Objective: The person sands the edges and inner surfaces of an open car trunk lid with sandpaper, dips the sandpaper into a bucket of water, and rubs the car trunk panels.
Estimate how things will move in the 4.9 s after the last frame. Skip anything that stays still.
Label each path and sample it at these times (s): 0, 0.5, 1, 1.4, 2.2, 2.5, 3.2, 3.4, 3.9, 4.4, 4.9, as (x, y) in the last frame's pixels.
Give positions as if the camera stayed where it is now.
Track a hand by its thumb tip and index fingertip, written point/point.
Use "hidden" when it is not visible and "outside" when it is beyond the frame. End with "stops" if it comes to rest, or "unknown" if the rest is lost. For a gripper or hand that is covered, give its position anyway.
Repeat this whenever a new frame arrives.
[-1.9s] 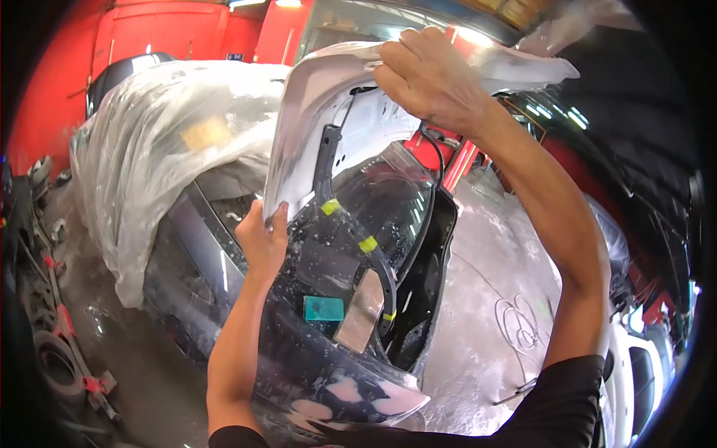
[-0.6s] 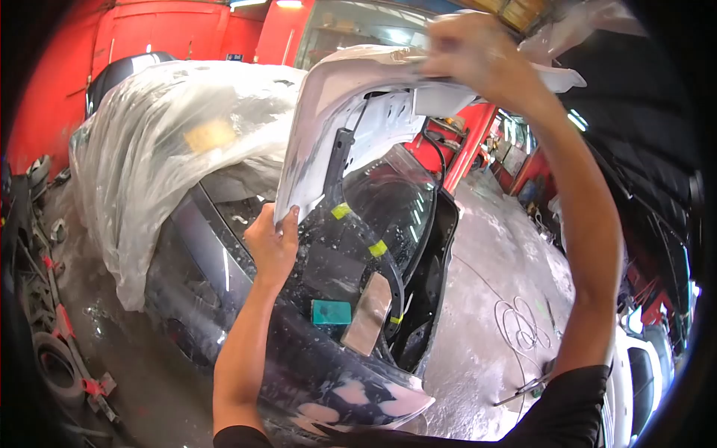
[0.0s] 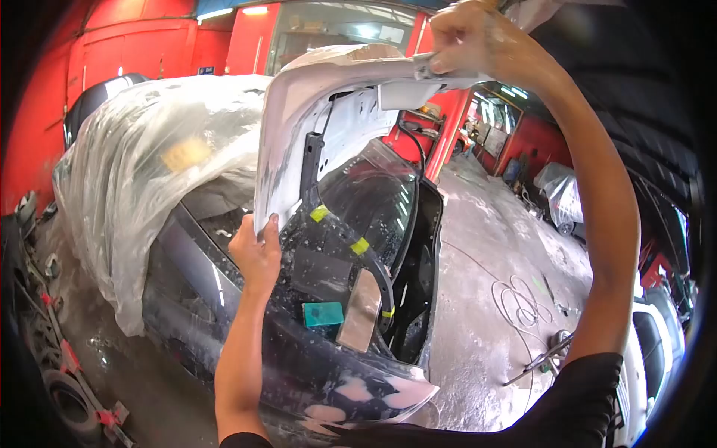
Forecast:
small folded gray sandpaper: (425, 68) (398, 49) (376, 273) (385, 319) (380, 318) (393, 248) (369, 80) (378, 60) (376, 62) (461, 61) (396, 52)
gray primed car trunk lid: (342, 118) (342, 118) (414, 101) (386, 114) (368, 106) stops
left hand: (273, 217)/(267, 221) (273, 218)/(268, 219) (435, 112)/(454, 60) (363, 89)/(393, 63) (347, 68)/(357, 53) (361, 221)/(341, 232) (366, 89)/(370, 80) (377, 66)/(374, 65) (374, 61)/(381, 66) (458, 61)/(458, 68) (391, 56)/(395, 58)
right hand: (413, 59)/(439, 48) (397, 47)/(415, 40) (383, 275)/(394, 271) (390, 324)/(391, 318) (384, 322)/(384, 312) (395, 265)/(401, 254) (349, 252)/(352, 228) (339, 261)/(335, 236) (335, 268)/(332, 242) (335, 271)/(332, 248) (337, 274)/(333, 254)

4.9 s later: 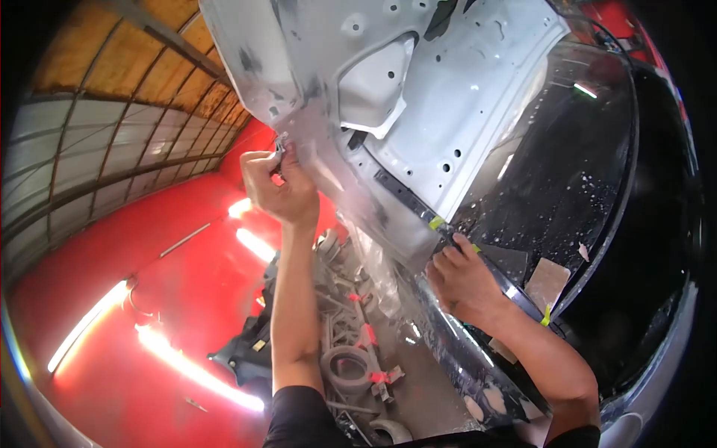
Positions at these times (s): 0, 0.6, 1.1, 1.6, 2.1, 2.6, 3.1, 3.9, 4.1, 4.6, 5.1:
small folded gray sandpaper: (280, 148) (295, 164) (288, 148) (306, 166) (291, 121) (285, 157) (281, 136) (293, 169) (285, 150) (286, 157) (389, 248)
left hand: (289, 144)/(279, 159) (293, 160)/(289, 177) (296, 136)/(289, 166) (309, 156)/(306, 174) (295, 115)/(290, 143) (295, 142)/(290, 169) (292, 126)/(286, 156) (299, 157)/(295, 182) (292, 140)/(288, 162) (292, 142)/(288, 171) (394, 246)/(385, 238)
right hand: (446, 285)/(439, 266) (443, 288)/(437, 271) (444, 285)/(439, 269) (443, 292)/(436, 275) (442, 290)/(434, 275) (441, 286)/(435, 273) (445, 291)/(436, 273) (447, 288)/(437, 271) (444, 290)/(435, 272) (447, 287)/(439, 270) (393, 266)/(388, 256)

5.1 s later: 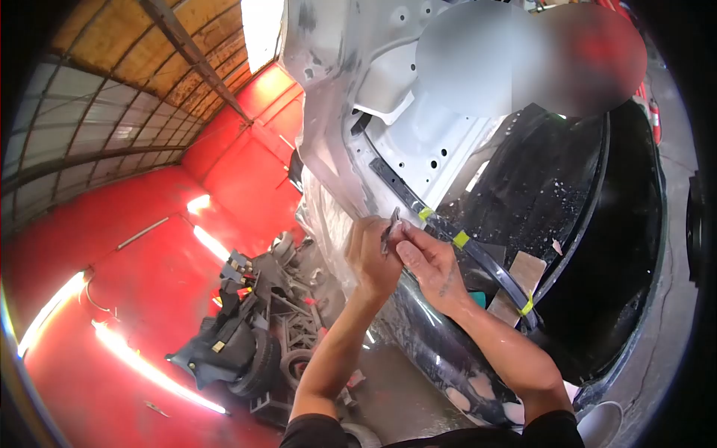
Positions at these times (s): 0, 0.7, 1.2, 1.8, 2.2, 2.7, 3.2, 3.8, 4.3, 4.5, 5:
small folded gray sandpaper: (391, 231) (324, 85) (328, 84) (325, 89) (322, 85) (320, 87) (320, 80) (319, 77) (329, 109) (300, 57) (312, 126)
gray primed car trunk lid: (392, 106) (435, 113) (418, 119) (420, 109) (415, 98) (408, 95) (412, 95) (412, 95) (401, 93) (405, 93) (382, 106)
left hand: (394, 230)/(388, 220) (299, 131)/(311, 127) (292, 136)/(300, 113) (296, 136)/(308, 116) (297, 132)/(310, 118) (296, 134)/(309, 118) (295, 133)/(311, 117) (295, 133)/(311, 127) (296, 135)/(312, 118) (298, 134)/(313, 115) (290, 133)/(310, 120)
right hand: (398, 246)/(389, 238) (316, 76)/(328, 76) (319, 88)/(338, 94) (319, 86)/(329, 89) (321, 87)/(333, 89) (310, 88)/(329, 90) (313, 83)/(327, 86) (315, 83)/(329, 89) (328, 111)/(340, 115) (313, 58)/(326, 64) (307, 125)/(319, 131)

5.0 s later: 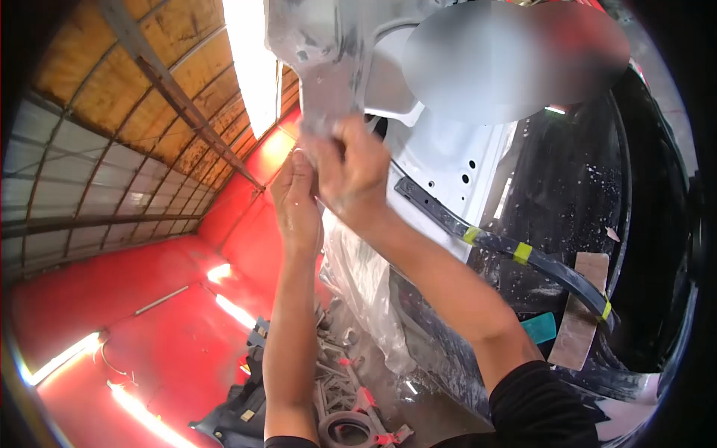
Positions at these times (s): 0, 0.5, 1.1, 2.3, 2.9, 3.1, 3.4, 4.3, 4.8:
small folded gray sandpaper: (317, 132) (323, 74) (325, 85) (323, 111) (319, 139) (321, 105) (320, 100) (324, 127) (324, 127)
gray primed car trunk lid: (398, 106) (411, 121) (408, 117) (396, 111) (394, 114) (405, 119) (407, 123) (393, 113) (398, 112)
right hand: (311, 132)/(327, 137) (320, 81)/(343, 83) (314, 95)/(335, 99) (317, 116)/(335, 120) (318, 137)/(333, 141) (321, 133)/(333, 138) (321, 105)/(333, 115) (312, 136)/(324, 135) (316, 127)/(335, 130)

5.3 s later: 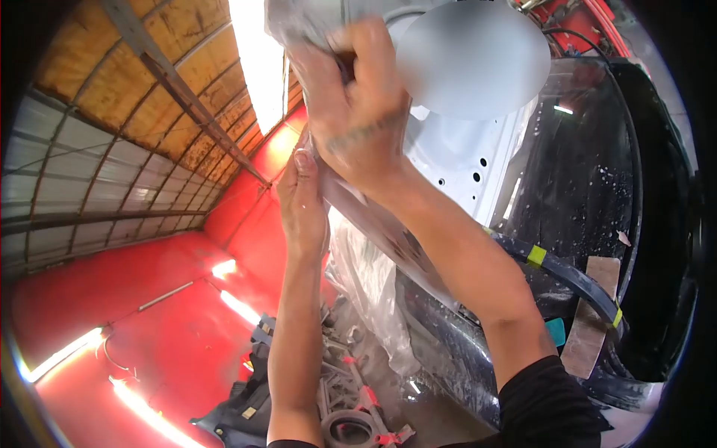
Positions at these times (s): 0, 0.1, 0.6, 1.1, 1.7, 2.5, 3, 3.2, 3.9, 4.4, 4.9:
small folded gray sandpaper: (303, 39) (316, 64) (377, 160) (465, 198) (461, 206) (459, 206) (457, 208) (456, 209) (478, 208) hidden hidden
left hand: (300, 144)/(319, 128) (300, 150)/(318, 133) (305, 146)/(323, 130) (337, 78)/(305, 108) (330, 98)/(310, 103) (337, 93)/(306, 82) (339, 88)/(275, 60) (338, 59)/(271, 31) (401, 289)/(368, 264) outside unknown
right hand: (305, 60)/(329, 64) (303, 74)/(327, 77) (371, 167)/(390, 172) (471, 208)/(488, 210) (467, 217)/(482, 216) (466, 213)/(480, 210) (466, 215)/(477, 212) (462, 217)/(474, 212) (473, 215)/(481, 203) unknown

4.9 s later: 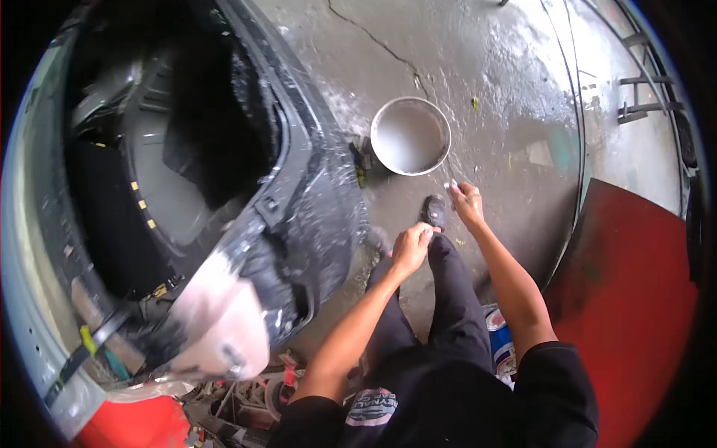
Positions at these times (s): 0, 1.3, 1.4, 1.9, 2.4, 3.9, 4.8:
small folded gray sandpaper: (453, 187) (402, 150) (411, 143) (434, 142) (440, 159) (474, 171) (458, 179)
left hand: (427, 229)/(429, 227) (401, 144)/(408, 145) (411, 142)/(417, 143) (426, 140)/(424, 136) (411, 165)/(395, 144) (479, 178)/(447, 144) (441, 167)/(419, 146)
right hand: (453, 187)/(454, 190) (417, 158)/(413, 150) (425, 147)/(423, 139) (435, 126)/(432, 121) (468, 144)/(440, 126) (505, 174)/(476, 140) (494, 188)/(479, 141)

